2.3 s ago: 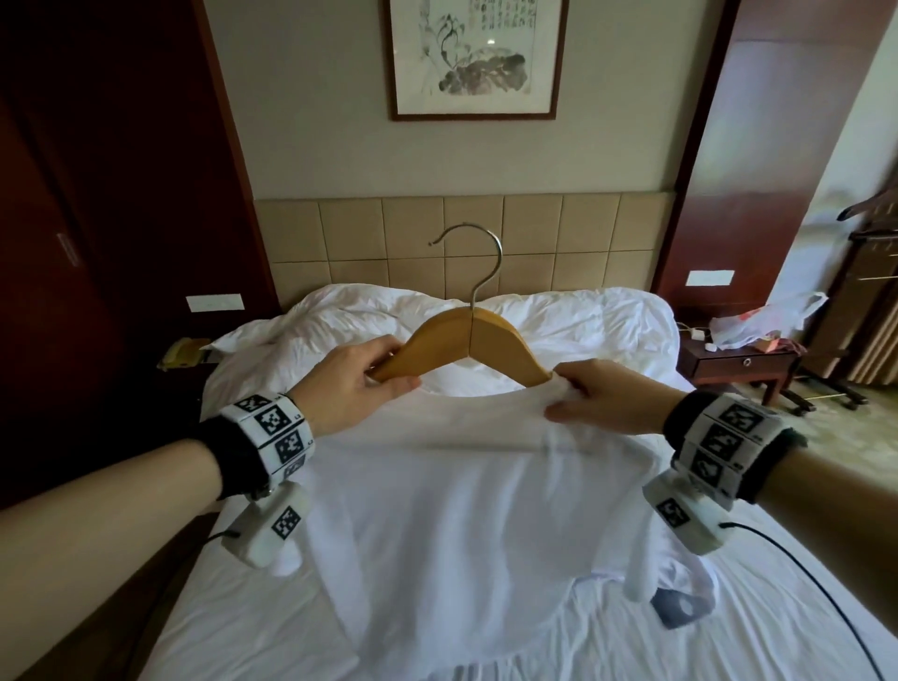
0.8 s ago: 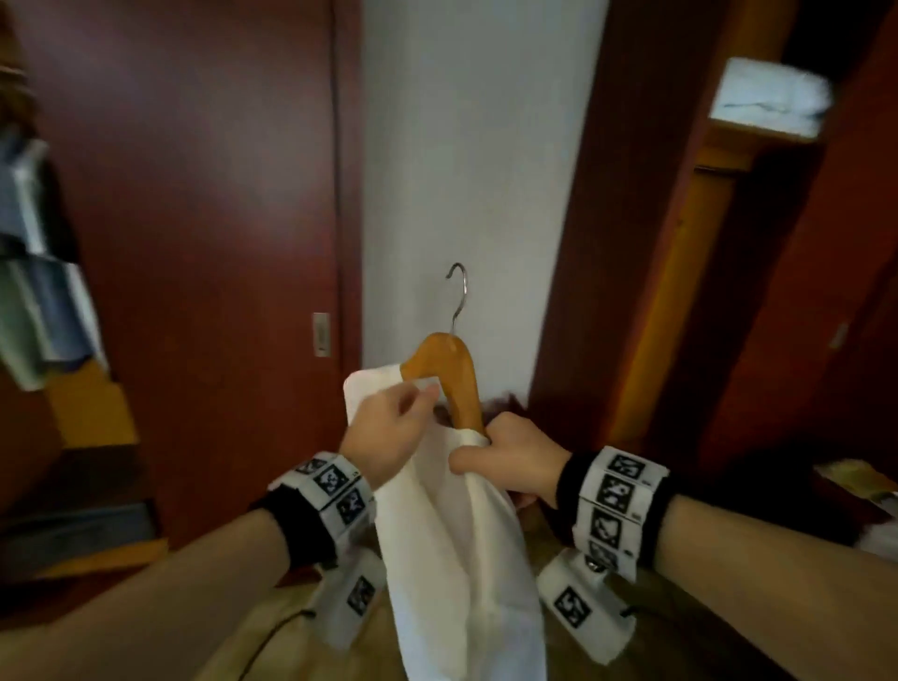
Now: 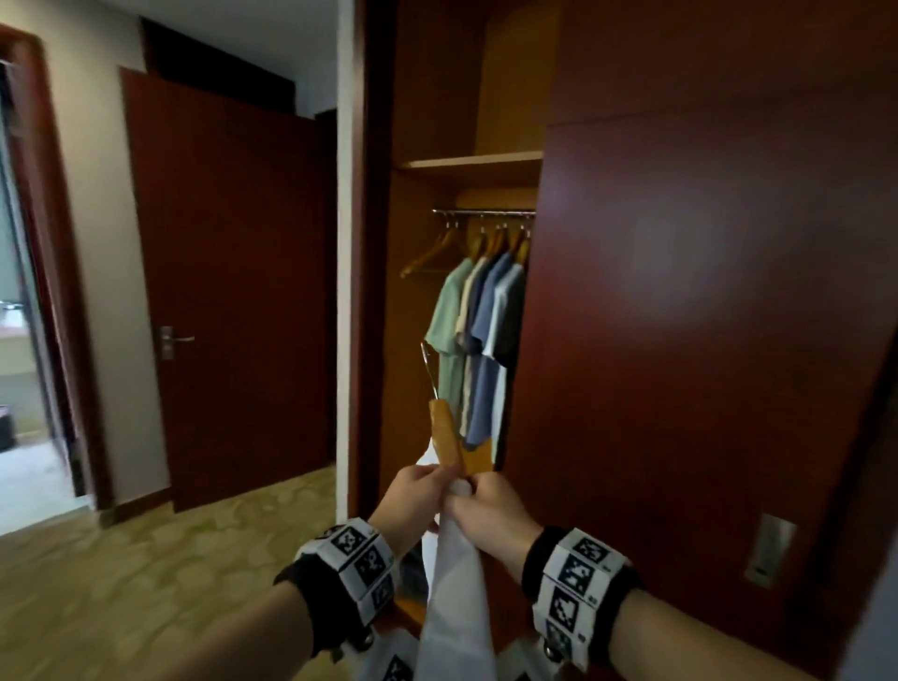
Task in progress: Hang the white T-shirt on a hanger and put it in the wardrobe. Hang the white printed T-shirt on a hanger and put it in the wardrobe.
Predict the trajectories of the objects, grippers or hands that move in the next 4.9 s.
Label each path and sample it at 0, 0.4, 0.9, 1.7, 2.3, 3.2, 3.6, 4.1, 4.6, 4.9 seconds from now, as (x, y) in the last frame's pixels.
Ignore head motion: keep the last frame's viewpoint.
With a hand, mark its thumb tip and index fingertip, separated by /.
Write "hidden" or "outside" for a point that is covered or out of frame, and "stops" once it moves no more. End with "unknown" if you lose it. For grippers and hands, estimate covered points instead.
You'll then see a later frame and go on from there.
plain white T-shirt: (456, 597) (380, 432) (402, 363) (453, 312) (440, 316) (419, 297) (419, 297) hidden hidden hidden
wooden hanger: (443, 425) (383, 319) (416, 270) (463, 234) (447, 239) (444, 244) (444, 244) hidden hidden hidden
wooden hanger: (453, 241) (453, 241) (453, 241) (444, 235) (435, 221) (392, 281) (413, 363) outside hidden hidden
left hand: (459, 462)/(468, 492) (383, 333)/(395, 350) (409, 279)/(414, 282) (444, 248)/(444, 242) (432, 244)/(436, 233) (378, 302)/(386, 290) (404, 368)/(414, 356) outside unknown
right hand: (429, 493)/(432, 507) (372, 351)/(376, 363) (409, 286)/(413, 295) (446, 245)/(461, 246) (443, 247)/(451, 257) (387, 303)/(386, 301) (389, 379)/(401, 379) outside unknown

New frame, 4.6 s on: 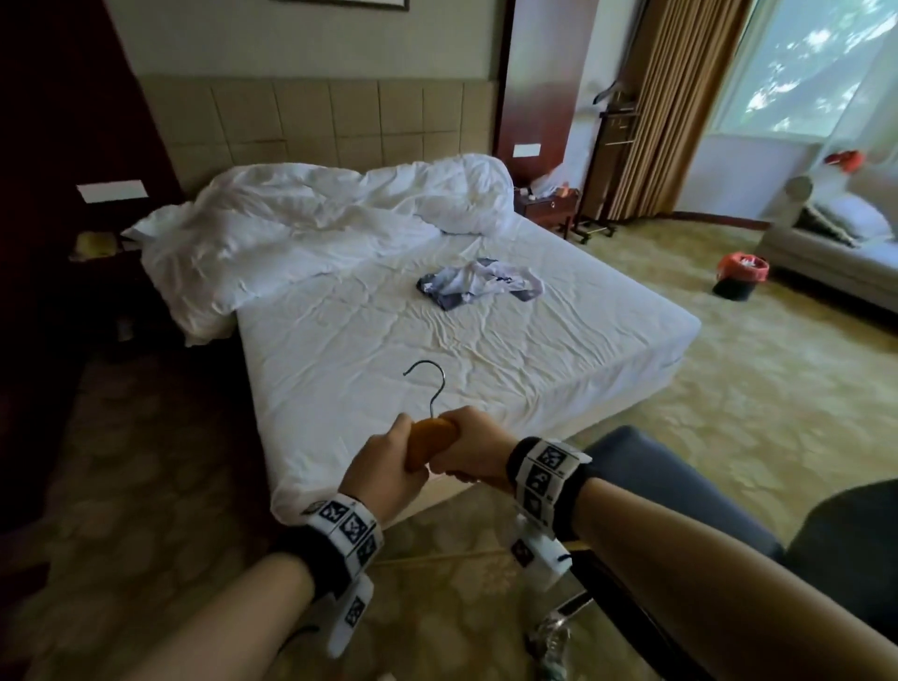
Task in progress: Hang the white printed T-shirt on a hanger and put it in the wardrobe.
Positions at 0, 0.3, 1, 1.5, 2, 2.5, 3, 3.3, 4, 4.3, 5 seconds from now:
wooden hanger: (431, 438) (440, 336) (488, 241) (503, 225) (517, 273) (520, 275) (520, 276) (522, 282) (511, 254) (491, 226) (468, 122)
white and gray printed T-shirt: (480, 282) (480, 282) (480, 282) (480, 282) (481, 280) (481, 286) (471, 321) (469, 340) (477, 312) (470, 277) (466, 217)
left hand: (423, 468)/(415, 444) (435, 366)/(431, 351) (480, 266)/(480, 255) (492, 250)/(500, 237) (464, 298)/(463, 287) (474, 315)/(470, 319) (475, 335)/(472, 340) (481, 298)/(491, 292) (490, 267)/(489, 269) (489, 200)/(489, 201) (462, 146)/(459, 135)
right hand: (435, 469)/(436, 460) (443, 371)/(444, 360) (491, 266)/(490, 263) (498, 241)/(498, 249) (514, 285)/(516, 289) (518, 289)/(519, 293) (515, 289)/(517, 297) (519, 300)/(519, 301) (501, 272)/(504, 272) (480, 245)/(482, 243) (467, 139)/(469, 135)

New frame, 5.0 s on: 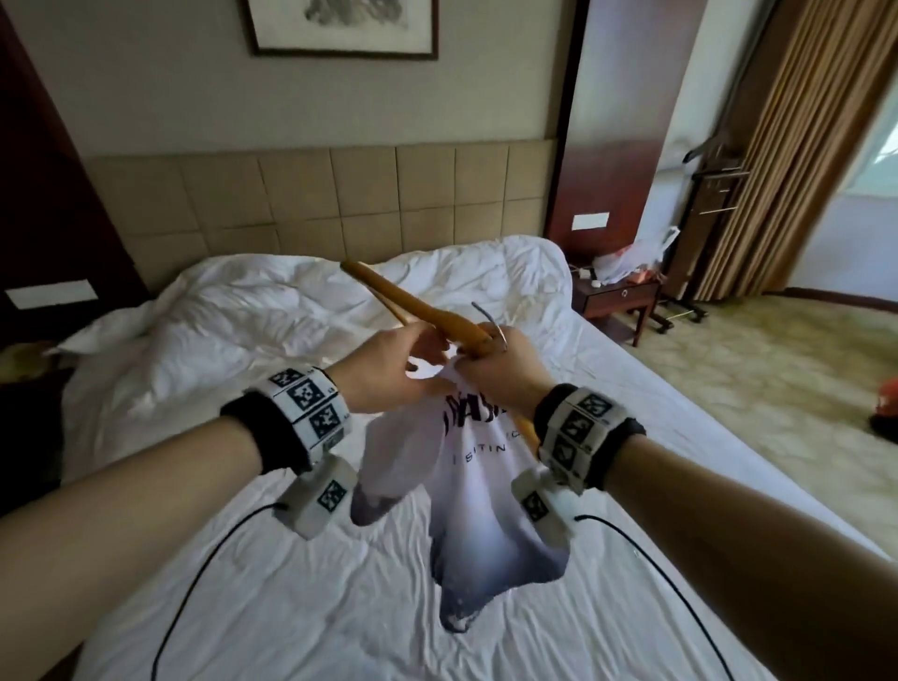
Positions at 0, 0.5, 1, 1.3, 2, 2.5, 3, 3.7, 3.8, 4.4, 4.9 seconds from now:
wooden hanger: (466, 334) (503, 299) (532, 301) (517, 307) (582, 230) (495, 280) (532, 330) (572, 327) (560, 318) (456, 279) (441, 334)
white and gray printed T-shirt: (470, 484) (478, 450) (454, 476) (458, 484) (384, 475) (410, 484) (451, 476) (543, 492) (522, 487) (465, 484) (458, 503)
left hand: (449, 385)/(447, 347) (443, 334)/(467, 334) (411, 405)/(386, 418) (402, 402)/(413, 397) (364, 353)/(367, 379) (341, 333)/(345, 360) (279, 349)/(298, 374) (367, 350)/(362, 376) (400, 351)/(394, 377) (427, 321)/(397, 319) (414, 384)/(386, 381)
right hand: (467, 360)/(468, 361) (508, 322)/(520, 325) (533, 321)/(543, 328) (517, 328)/(533, 337) (559, 255)/(557, 253) (471, 303)/(470, 314) (522, 336)/(525, 367) (539, 329)/(540, 357) (539, 318)/(548, 352) (522, 359)/(532, 360) (526, 399)/(548, 392)

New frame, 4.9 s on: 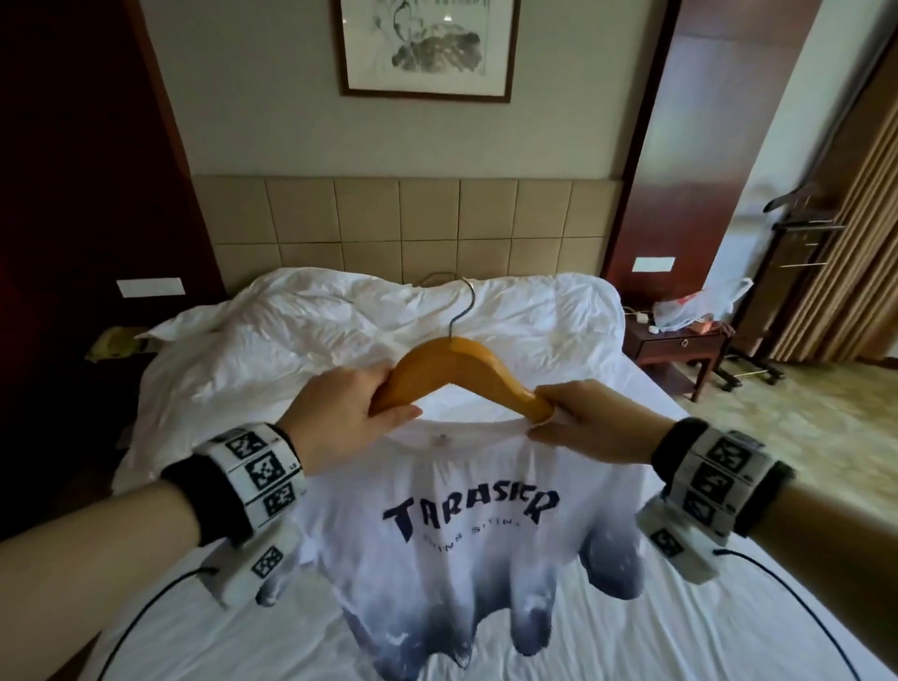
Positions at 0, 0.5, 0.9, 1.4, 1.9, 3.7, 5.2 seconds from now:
wooden hanger: (452, 362) (313, 386) outside hidden hidden hidden hidden
white and gray printed T-shirt: (456, 534) (367, 558) outside hidden hidden hidden hidden
left hand: (419, 407)/(393, 400) (284, 437)/(247, 427) outside unknown
right hand: (530, 438)/(552, 434) (407, 437)/(419, 429) outside unknown

